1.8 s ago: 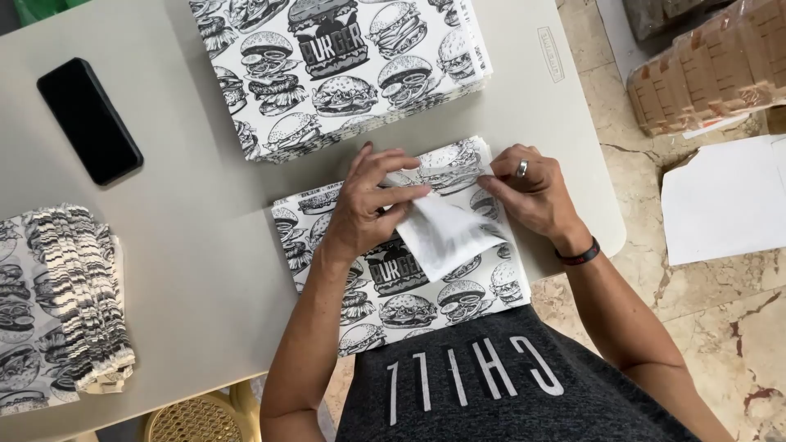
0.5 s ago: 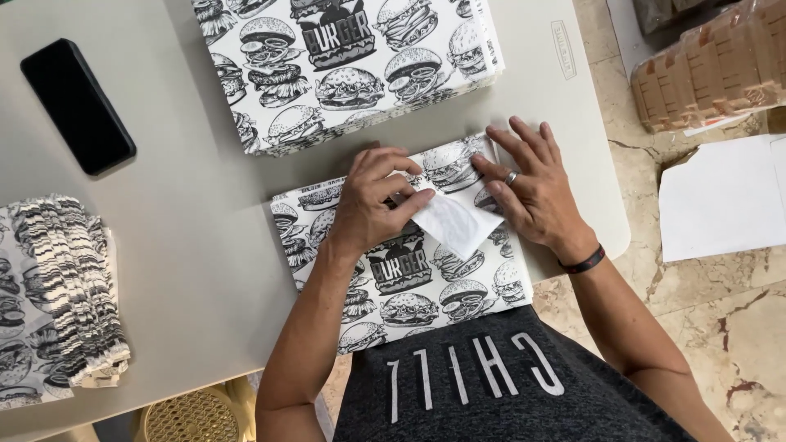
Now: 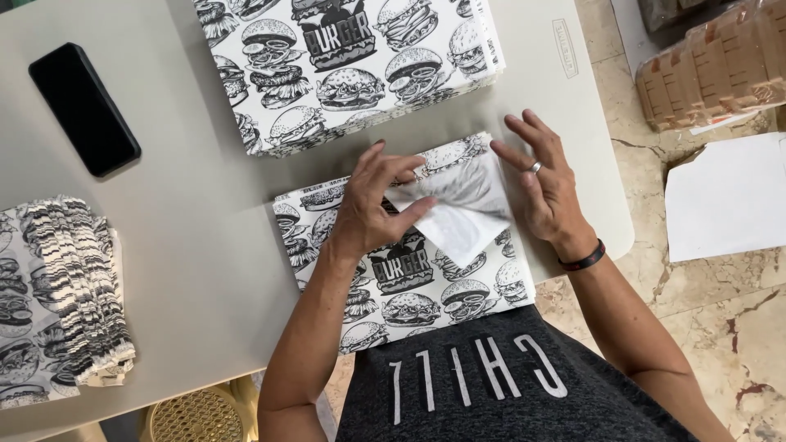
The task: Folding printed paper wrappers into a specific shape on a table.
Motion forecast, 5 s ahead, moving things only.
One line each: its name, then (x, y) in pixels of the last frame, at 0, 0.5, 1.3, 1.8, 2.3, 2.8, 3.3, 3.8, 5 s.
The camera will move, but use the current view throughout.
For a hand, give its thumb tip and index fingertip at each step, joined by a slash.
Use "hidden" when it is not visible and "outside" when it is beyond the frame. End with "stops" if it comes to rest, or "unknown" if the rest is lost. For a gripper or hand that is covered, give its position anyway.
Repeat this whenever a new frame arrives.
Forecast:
left hand: (435, 202)/(426, 167) (432, 190)/(411, 199) (419, 186)/(409, 208) (432, 194)/(418, 173) (428, 181)/(407, 200) (421, 186)/(421, 182) (429, 181)/(407, 199) (418, 178)/(410, 205) (428, 184)/(407, 200)
right hand: (526, 177)/(491, 147) (494, 182)/(471, 153) (506, 174)/(477, 149) (506, 184)/(475, 147) (501, 173)/(474, 150) (519, 174)/(482, 149) (494, 178)/(469, 154) (509, 173)/(478, 152) (491, 185)/(464, 159)

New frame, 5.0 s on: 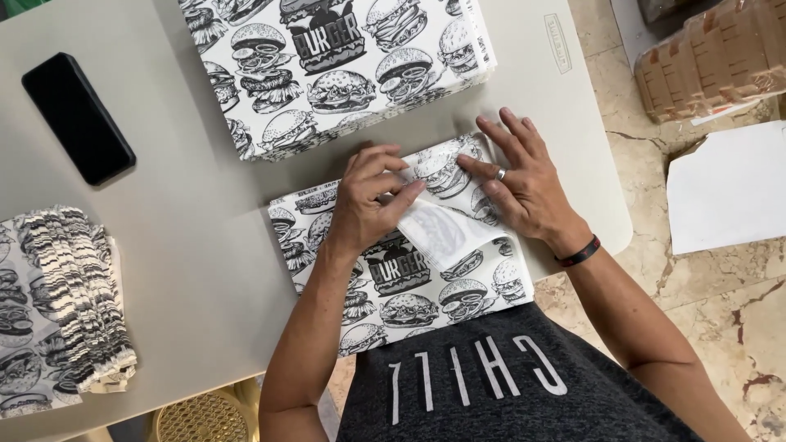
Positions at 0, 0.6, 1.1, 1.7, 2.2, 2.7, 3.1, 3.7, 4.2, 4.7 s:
left hand: (421, 185)/(401, 201) (420, 178)/(405, 201) (422, 178)/(398, 201) (417, 177)/(402, 205) (423, 186)/(414, 184) (417, 183)/(405, 209) (426, 187)/(410, 193) (424, 179)/(399, 201) (415, 183)/(405, 193) (423, 178)/(400, 200)
right hand: (484, 185)/(457, 159) (499, 169)/(472, 150) (483, 184)/(458, 160) (501, 168)/(472, 152) (512, 170)/(481, 141) (501, 168)/(473, 153) (487, 181)/(463, 155) (496, 170)/(471, 152) (515, 167)/(478, 148) (491, 171)/(467, 154)

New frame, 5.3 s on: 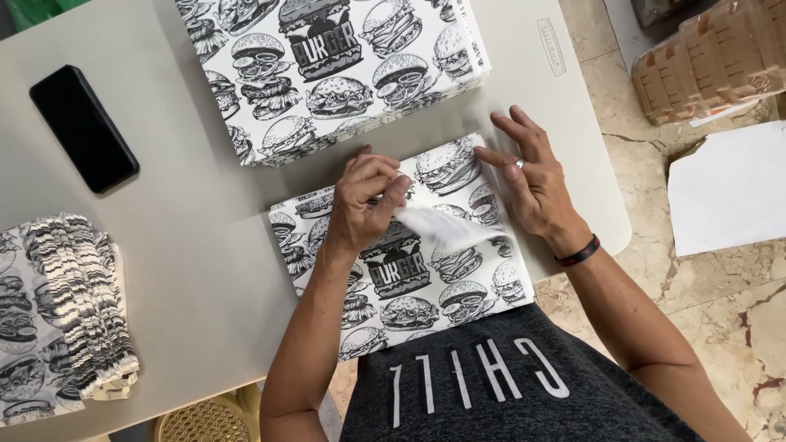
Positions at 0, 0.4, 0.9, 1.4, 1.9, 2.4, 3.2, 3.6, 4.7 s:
right hand: (510, 167)/(474, 152) (493, 169)/(466, 155) (511, 168)/(477, 146) (491, 172)/(465, 154) (485, 198)/(450, 170) (509, 166)/(473, 154) (508, 166)/(470, 152) (487, 177)/(460, 156) (482, 182)/(456, 157)

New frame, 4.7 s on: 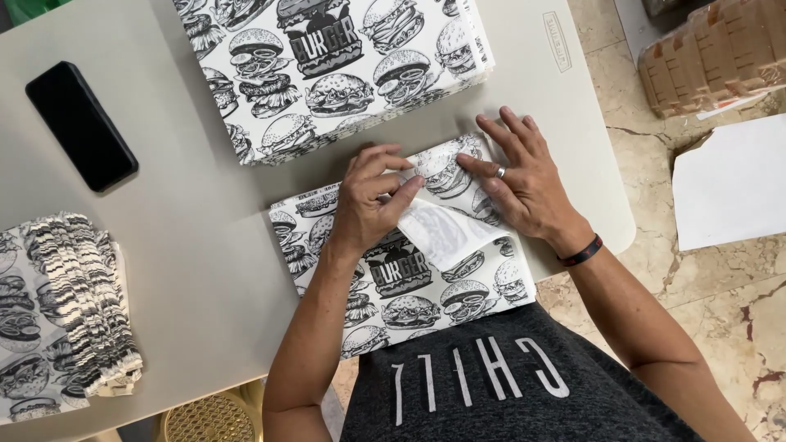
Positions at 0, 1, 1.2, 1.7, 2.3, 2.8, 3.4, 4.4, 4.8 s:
left hand: (423, 181)/(402, 202) (421, 182)/(400, 202) (418, 181)/(407, 181) (422, 179)/(397, 203) (422, 182)/(397, 204) (431, 194)/(421, 173) (435, 209)/(409, 195) (420, 205)/(413, 204) (404, 186)/(418, 201)
right hand: (484, 182)/(457, 157) (485, 185)/(459, 156) (510, 169)/(475, 148) (493, 171)/(467, 151) (511, 166)/(485, 139) (472, 193)/(474, 199) (469, 196)/(489, 207) (475, 196)/(472, 208) (507, 216)/(468, 206)

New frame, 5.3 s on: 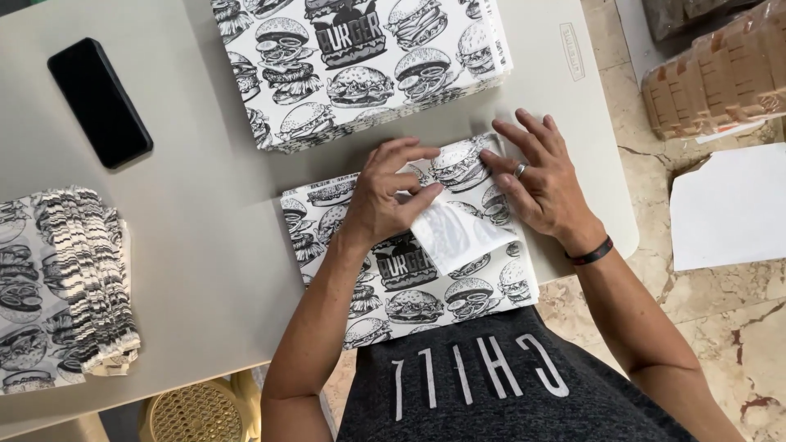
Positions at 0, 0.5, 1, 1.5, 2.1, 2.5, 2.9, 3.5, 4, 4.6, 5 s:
left hand: (438, 188)/(416, 200) (439, 190)/(432, 159) (440, 189)/(438, 166) (446, 197)/(437, 179) (419, 192)/(441, 169) (417, 181)/(429, 199) (439, 195)/(414, 204) (441, 198)/(428, 160) (439, 183)/(413, 199) (437, 180)/(410, 198) (423, 175)/(419, 200)
right hand: (499, 177)/(480, 154) (513, 175)/(505, 133) (482, 187)/(490, 191) (478, 187)/(493, 193) (488, 192)/(490, 198) (522, 186)/(485, 180) (497, 174)/(483, 151) (524, 167)/(490, 140) (504, 173)/(480, 153) (489, 186)/(464, 161) (523, 160)/(490, 146)

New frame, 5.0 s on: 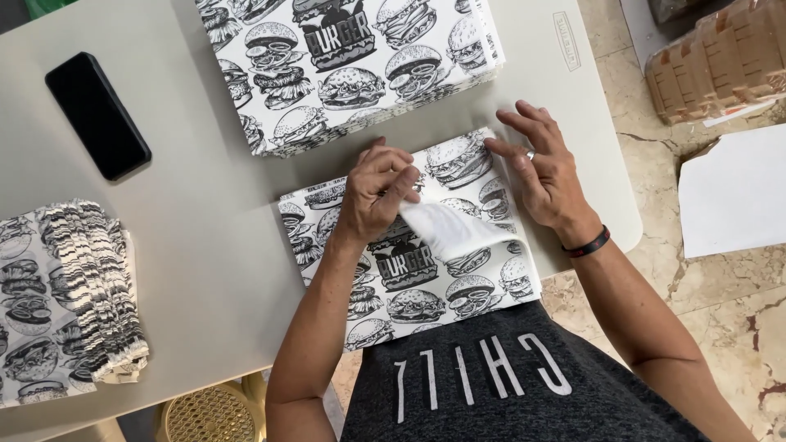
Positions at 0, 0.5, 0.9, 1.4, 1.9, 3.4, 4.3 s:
right hand: (518, 156)/(484, 142) (487, 177)/(462, 157) (512, 156)/(482, 144) (497, 171)/(469, 153) (502, 158)/(477, 137) (501, 168)/(479, 148) (504, 169)/(481, 148)

